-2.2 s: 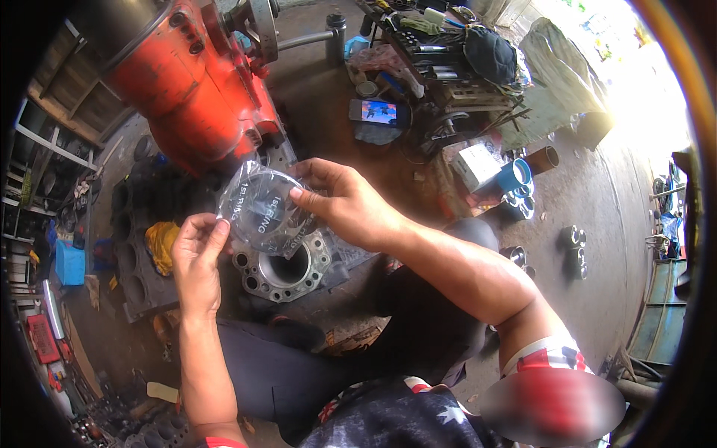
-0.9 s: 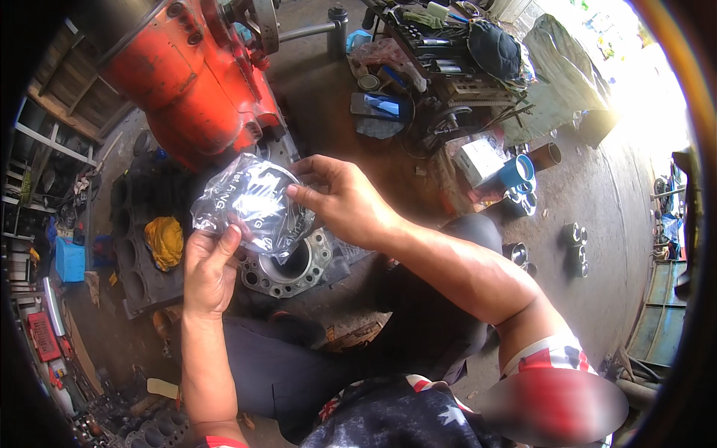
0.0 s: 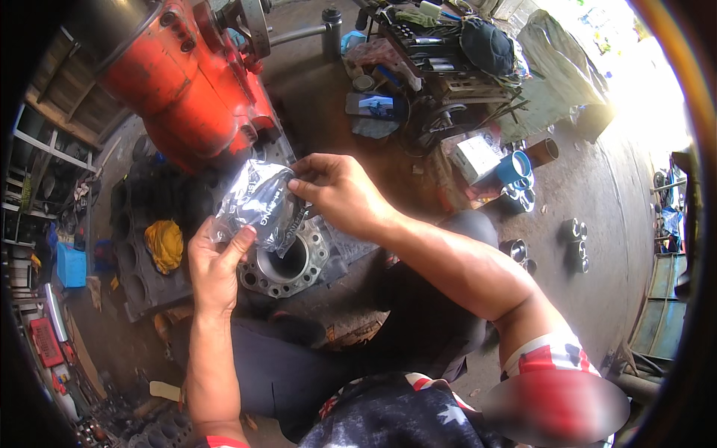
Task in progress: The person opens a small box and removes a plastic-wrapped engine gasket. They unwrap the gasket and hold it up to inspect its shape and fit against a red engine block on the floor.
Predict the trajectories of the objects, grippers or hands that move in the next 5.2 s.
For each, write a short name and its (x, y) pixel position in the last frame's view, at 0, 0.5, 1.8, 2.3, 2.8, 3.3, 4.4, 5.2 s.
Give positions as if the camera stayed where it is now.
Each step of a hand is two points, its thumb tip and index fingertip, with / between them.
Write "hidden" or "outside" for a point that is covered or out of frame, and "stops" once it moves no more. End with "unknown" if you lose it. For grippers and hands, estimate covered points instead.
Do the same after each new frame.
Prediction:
clear plastic bag of piston rings: (260, 204) (264, 201) (273, 201) (273, 206) (266, 199) (267, 236) (274, 209) (272, 203)
left hand: (247, 225)/(245, 218) (240, 228)/(245, 225) (252, 232)/(257, 231) (258, 237)/(255, 237) (244, 234)/(251, 228) (259, 268)/(254, 200) (258, 237)/(256, 231) (255, 239)/(255, 239)
right hand: (292, 184)/(290, 179) (295, 176)/(292, 167) (269, 239)/(293, 164) (270, 258)/(281, 159) (271, 244)/(279, 150) (283, 275)/(260, 180) (279, 250)/(282, 161) (270, 252)/(290, 159)

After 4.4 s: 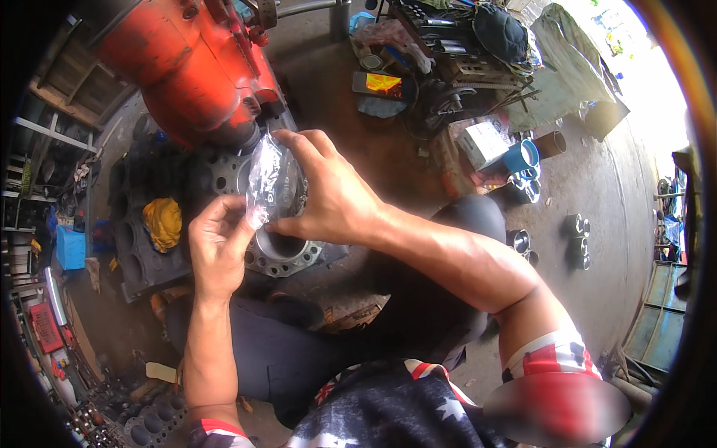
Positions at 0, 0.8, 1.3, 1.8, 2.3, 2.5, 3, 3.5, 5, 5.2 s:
clear plastic bag of piston rings: (273, 181) (272, 175) (268, 180) (274, 183) (272, 192) (270, 191) (266, 177) (259, 176) (268, 188) (265, 189)
left hand: (256, 211)/(254, 204) (253, 212)/(253, 213) (237, 209)/(247, 202) (261, 220)/(263, 212) (265, 224)/(267, 212) (261, 221)/(264, 211) (255, 213)/(251, 215) (251, 208)/(250, 210) (254, 217)/(253, 201) (254, 219)/(252, 206)
right hand: (278, 225)/(284, 132) (267, 226)/(292, 131) (270, 235)/(285, 140) (287, 228)/(282, 139) (284, 233)/(282, 148) (278, 233)/(276, 146) (268, 230)/(286, 136) (266, 224)/(284, 130) (275, 232)/(279, 146) (274, 230)/(279, 148)

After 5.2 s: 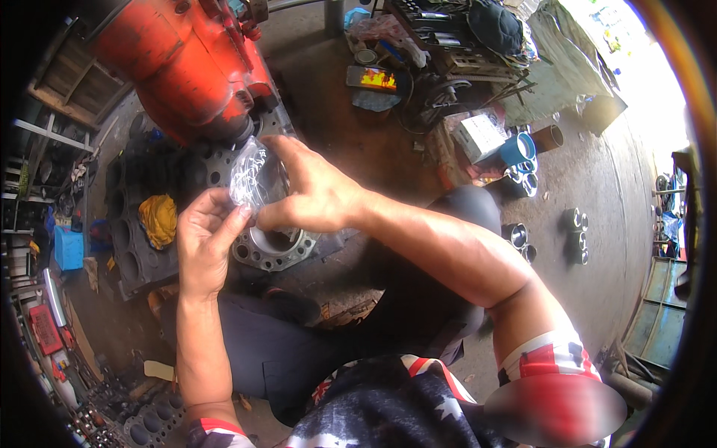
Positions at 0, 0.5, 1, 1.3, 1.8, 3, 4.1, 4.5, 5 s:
clear plastic bag of piston rings: (255, 179) (256, 182) (264, 183) (254, 190) (253, 186) (257, 193) (254, 204) (253, 210) (260, 215)
left hand: (244, 209)/(242, 197) (248, 212)/(231, 181) (253, 211)/(259, 210) (251, 218)/(252, 214) (259, 226)/(245, 208) (257, 227)/(242, 216) (250, 242)/(247, 227) (254, 246)/(248, 234) (261, 240)/(257, 234)
right hand: (264, 220)/(270, 139) (258, 221)/(271, 147) (265, 213)/(261, 145) (255, 218)/(258, 158) (256, 208)/(251, 151) (259, 218)/(246, 152) (265, 234)/(237, 169) (266, 241)/(227, 178) (272, 240)/(223, 180)

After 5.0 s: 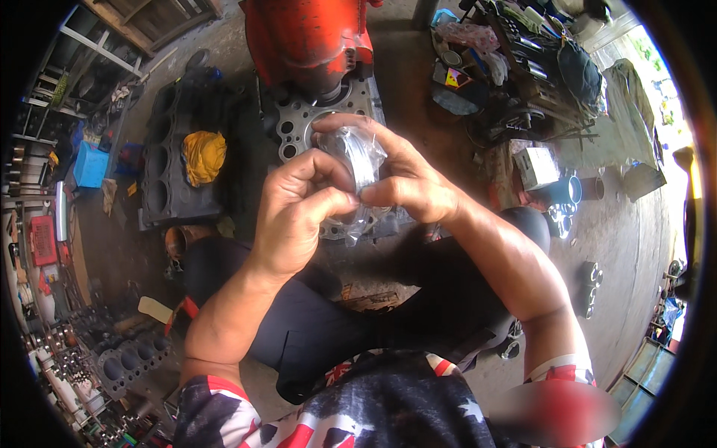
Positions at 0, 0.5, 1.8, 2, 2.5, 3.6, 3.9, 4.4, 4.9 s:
clear plastic bag of piston rings: (357, 168) (354, 172) (351, 168) (350, 164) (348, 157) (351, 155) (352, 159) (359, 177) (363, 174)
left hand: (347, 195)/(347, 187) (340, 198)/(341, 187) (342, 189)/(341, 181) (340, 181)/(339, 179) (339, 180)/(337, 182) (333, 166)/(333, 162) (337, 166)/(336, 159) (336, 165)/(339, 162) (342, 182)/(345, 157)
right hand: (366, 197)/(322, 121) (357, 203)/(318, 129) (357, 211)/(335, 125) (357, 203)/(346, 124) (356, 196)/(349, 125) (338, 186)/(354, 140) (347, 180)/(348, 141) (346, 160)/(351, 145) (360, 152)/(357, 158)

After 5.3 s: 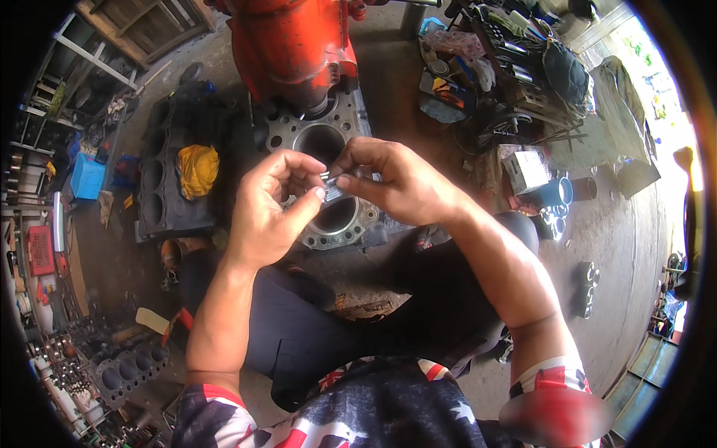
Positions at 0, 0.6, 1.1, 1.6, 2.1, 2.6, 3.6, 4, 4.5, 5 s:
clear plastic bag of piston rings: (334, 190) (333, 187) (338, 192) (340, 195) (339, 198) (351, 197) (352, 173) (358, 174) (363, 171) (358, 181)
left hand: (324, 190)/(321, 175) (316, 174)/(316, 174) (322, 173)/(324, 176) (325, 175)/(329, 177) (327, 180)/(330, 181) (337, 193)/(329, 184) (323, 182)/(320, 175) (335, 192)/(332, 185) (331, 190)/(329, 183) (331, 194)/(328, 196)
right hand: (342, 186)/(338, 178) (336, 172)/(337, 164) (349, 178)/(349, 169) (353, 181)/(351, 171) (354, 188)/(350, 179) (357, 189)/(358, 179) (347, 136)/(354, 144) (343, 151)/(362, 147) (354, 139)/(369, 140) (340, 167)/(359, 150)

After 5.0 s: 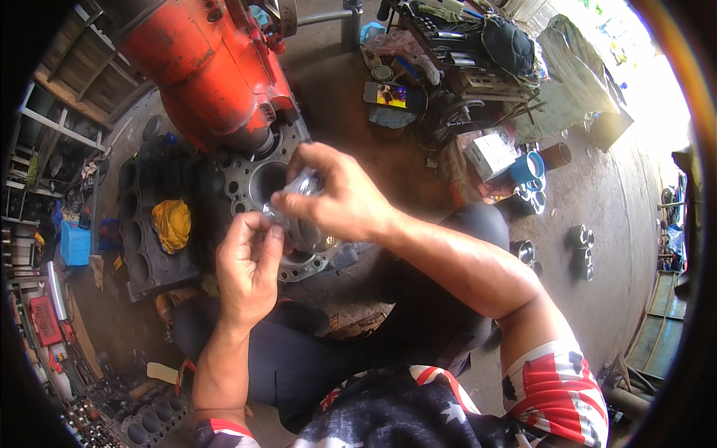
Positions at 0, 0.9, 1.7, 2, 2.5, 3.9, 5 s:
clear plastic bag of piston rings: (300, 209) (278, 211) (298, 210) (300, 220) (306, 222) (296, 174) (485, 150)
thin metal piston ring: hidden (261, 204) (271, 202) (276, 201) (281, 193) (207, 218) (280, 194)
left hand: (277, 228)/(275, 230) (251, 222)/(234, 203) (289, 249)/(285, 243) (282, 243)/(283, 235) (278, 230)/(283, 216) (232, 214)/(231, 204) (265, 231)/(275, 214)
right hand: (280, 201)/(296, 179) (266, 248)/(278, 172) (280, 176)/(273, 200) (279, 182)/(270, 220) (287, 182)/(274, 216) (306, 221)/(305, 128) (478, 162)/(497, 136)

